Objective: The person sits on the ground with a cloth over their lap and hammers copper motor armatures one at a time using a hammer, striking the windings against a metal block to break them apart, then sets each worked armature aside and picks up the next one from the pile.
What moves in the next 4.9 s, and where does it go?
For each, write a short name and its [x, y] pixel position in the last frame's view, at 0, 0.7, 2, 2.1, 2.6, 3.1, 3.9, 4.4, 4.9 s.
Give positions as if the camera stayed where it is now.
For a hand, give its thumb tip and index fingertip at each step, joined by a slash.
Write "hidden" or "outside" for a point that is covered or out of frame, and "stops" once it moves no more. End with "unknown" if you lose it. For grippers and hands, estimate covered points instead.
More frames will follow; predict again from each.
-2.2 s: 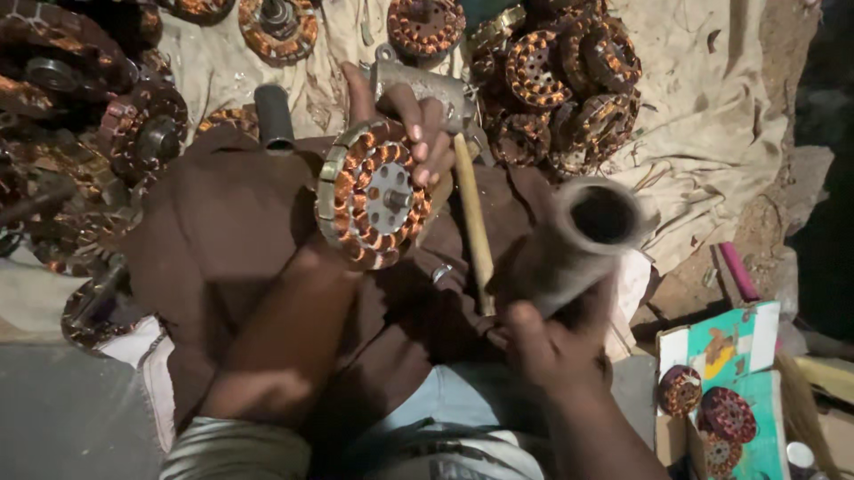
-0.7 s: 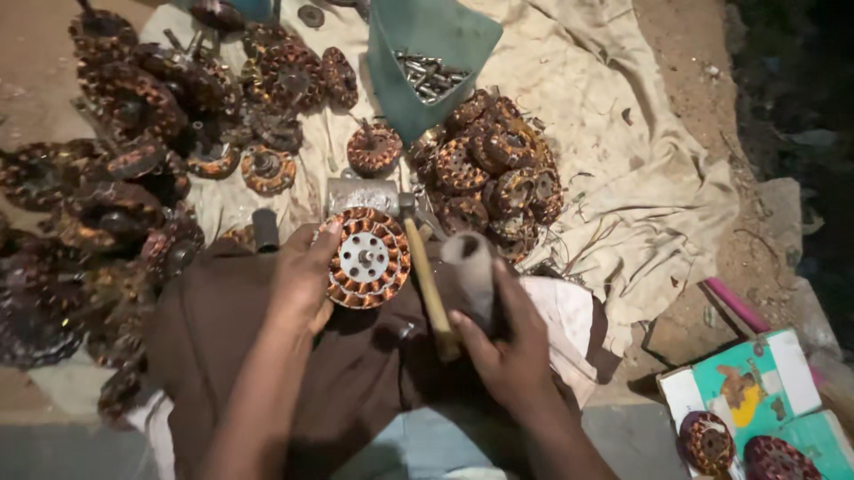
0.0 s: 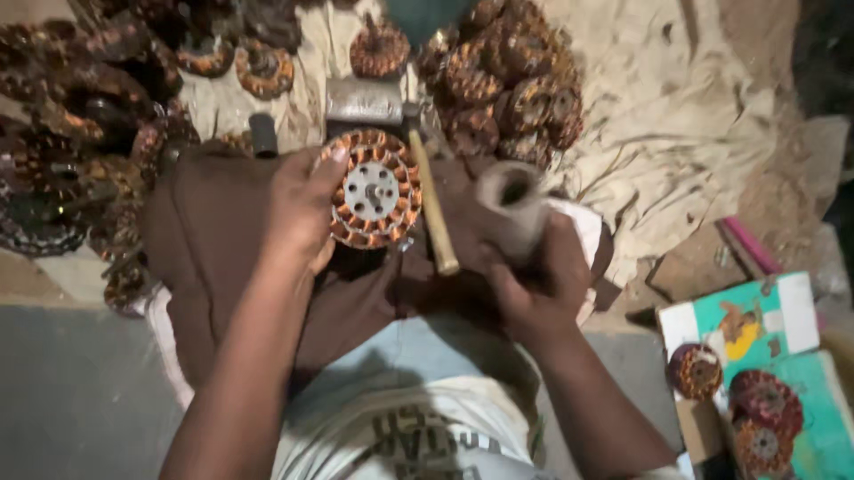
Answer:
copper-wound armature with shaft: [371, 191] [382, 209] [341, 300] [342, 302] [341, 309] [381, 250] [372, 268] [359, 365] [370, 373]
gray metal pipe: [507, 213] [461, 228] [408, 230] stops
left hand: [341, 153]/[351, 154] [352, 174]/[360, 177] [293, 240]/[353, 260] [300, 240]/[355, 265] [298, 242]/[356, 266] [358, 255]/[386, 209] [371, 300]/[360, 219] [308, 391]/[364, 311] [357, 388]/[375, 327]
right hand: [481, 238]/[536, 187] [464, 275]/[474, 218] [359, 340]/[352, 285] [360, 364]/[356, 293] [355, 380]/[364, 337] [418, 284]/[429, 263] [401, 281]/[398, 263] [407, 376]/[396, 351] [396, 382]/[389, 355]

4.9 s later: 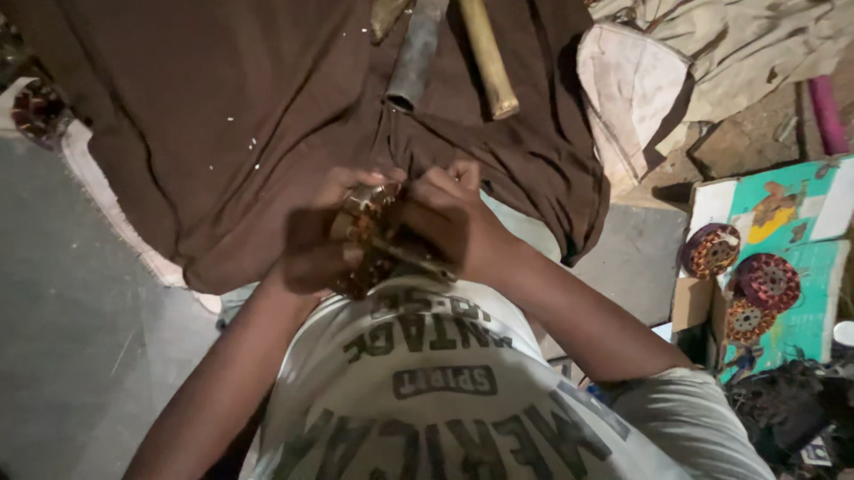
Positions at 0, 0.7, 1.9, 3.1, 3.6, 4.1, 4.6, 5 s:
copper-wound armature with shaft: [370, 237] [358, 220] [407, 231] [368, 182] [335, 161] [346, 184] [382, 138] [466, 55]
left hand: [355, 256]/[376, 182] [311, 236]/[352, 150] [410, 296]/[435, 178] [288, 174]/[347, 119] [286, 79]/[356, 48] [286, 116]/[353, 80] [298, 103]/[364, 46] outside
right hand: [400, 248]/[392, 217] [412, 257]/[422, 192] [459, 266]/[454, 252] [392, 211]/[407, 162] [359, 210]/[349, 179] [386, 203]/[371, 174] [416, 104]/[409, 59] [470, 33]/outside

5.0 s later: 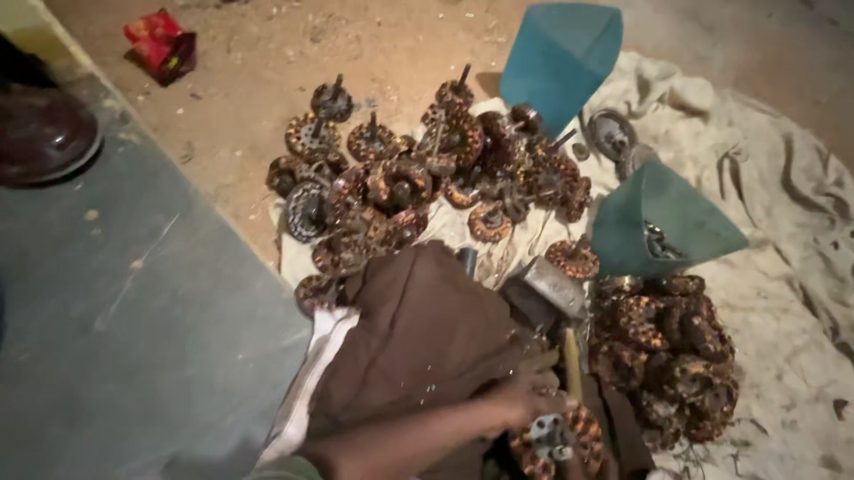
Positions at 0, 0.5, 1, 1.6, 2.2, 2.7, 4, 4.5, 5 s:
copper-wound armature with shaft: [558, 440] [539, 284] [532, 290] [518, 281] [511, 288] [519, 287] [549, 263] [557, 276] [555, 276]
gray metal pipe: [527, 412] [527, 412] [527, 412] [527, 412] [527, 412] [527, 412] [540, 397] [615, 350] [595, 328]
left hand: [565, 401]/[550, 374] [527, 258]/[524, 256] [536, 262]/[522, 263] [512, 243]/[513, 257] [516, 252]/[498, 261] [524, 254]/[515, 255] [510, 228]/[564, 255] [532, 256]/[557, 264] [536, 275]/[555, 262]
right hand: [571, 430]/[590, 403] [530, 453]/[536, 442] [513, 446]/[521, 429] [513, 452]/[519, 435] [506, 451]/[512, 437] [554, 319]/[566, 304] [514, 409]/[557, 392] [610, 389]/[635, 358] [586, 356]/[600, 334]

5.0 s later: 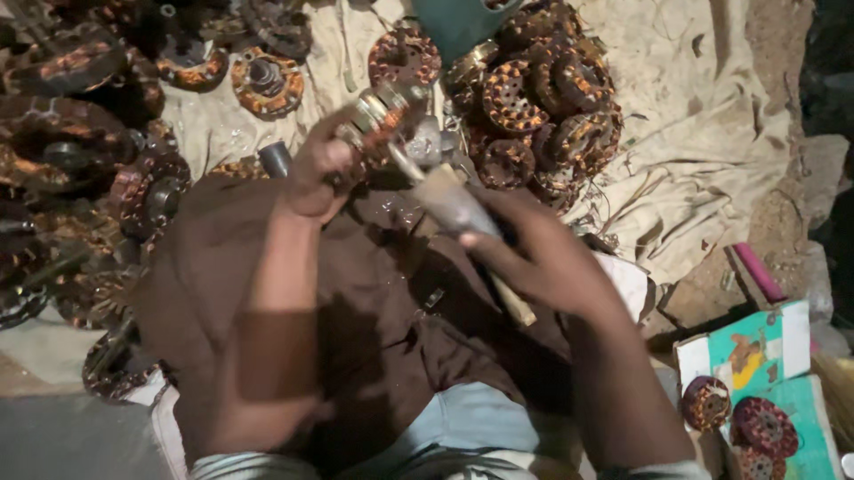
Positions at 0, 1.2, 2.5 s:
copper-wound armature with shaft: [379, 127] [429, 125] [421, 125]
wooden-handled hammer: [504, 291] hidden [558, 307]
left hand: [352, 152]/[370, 98] [419, 52]/[386, 62] [395, 47]/[382, 67]
right hand: [462, 242]/[467, 192] [430, 176]/[447, 128] [553, 278]/[539, 219]

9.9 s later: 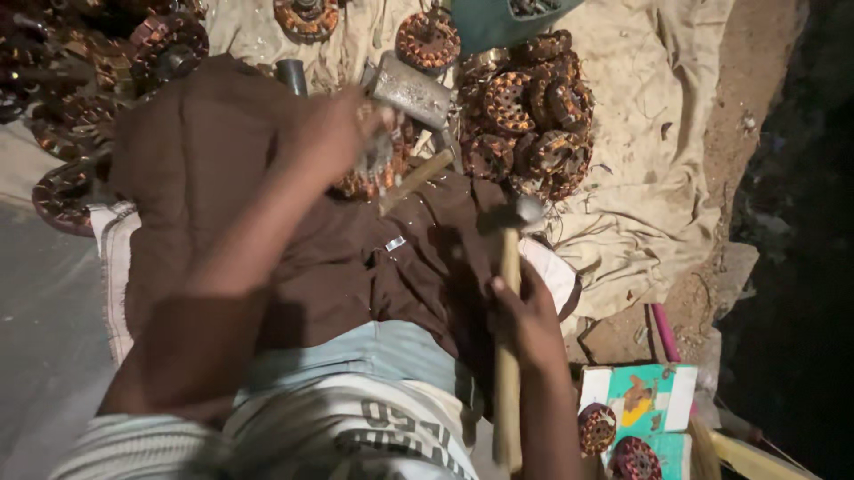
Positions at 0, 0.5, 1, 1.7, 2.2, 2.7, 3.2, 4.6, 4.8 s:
copper-wound armature with shaft: [370, 153] [270, 41] [254, 44] [348, 92] [419, 96] [422, 97] [426, 96] [419, 103] [423, 114]
wooden-handled hammer: [508, 327] [423, 145] [423, 145] [423, 145] [436, 216] [443, 252] [537, 151] [477, 260] [512, 246]
short dark metal pipe: [291, 76] hidden hidden [413, 70] hidden hidden hidden hidden hidden
left hand: [374, 117]/[350, 109] [250, 32]/[303, 27] [260, 33]/[309, 47] [318, 18]/[358, 55] [403, 63]/[405, 70] [396, 52]/[387, 74] [399, 53]/[390, 71] [399, 65]/[385, 77] [404, 69]/[394, 77]
right hand: [500, 281]/[502, 257] [395, 164]/[398, 140] [298, 96]/[306, 64] [408, 87]/[401, 77] [421, 134]/[404, 134] [433, 212]/[469, 187] [518, 134]/[572, 89] [475, 213]/[475, 205] [526, 211]/[525, 215]

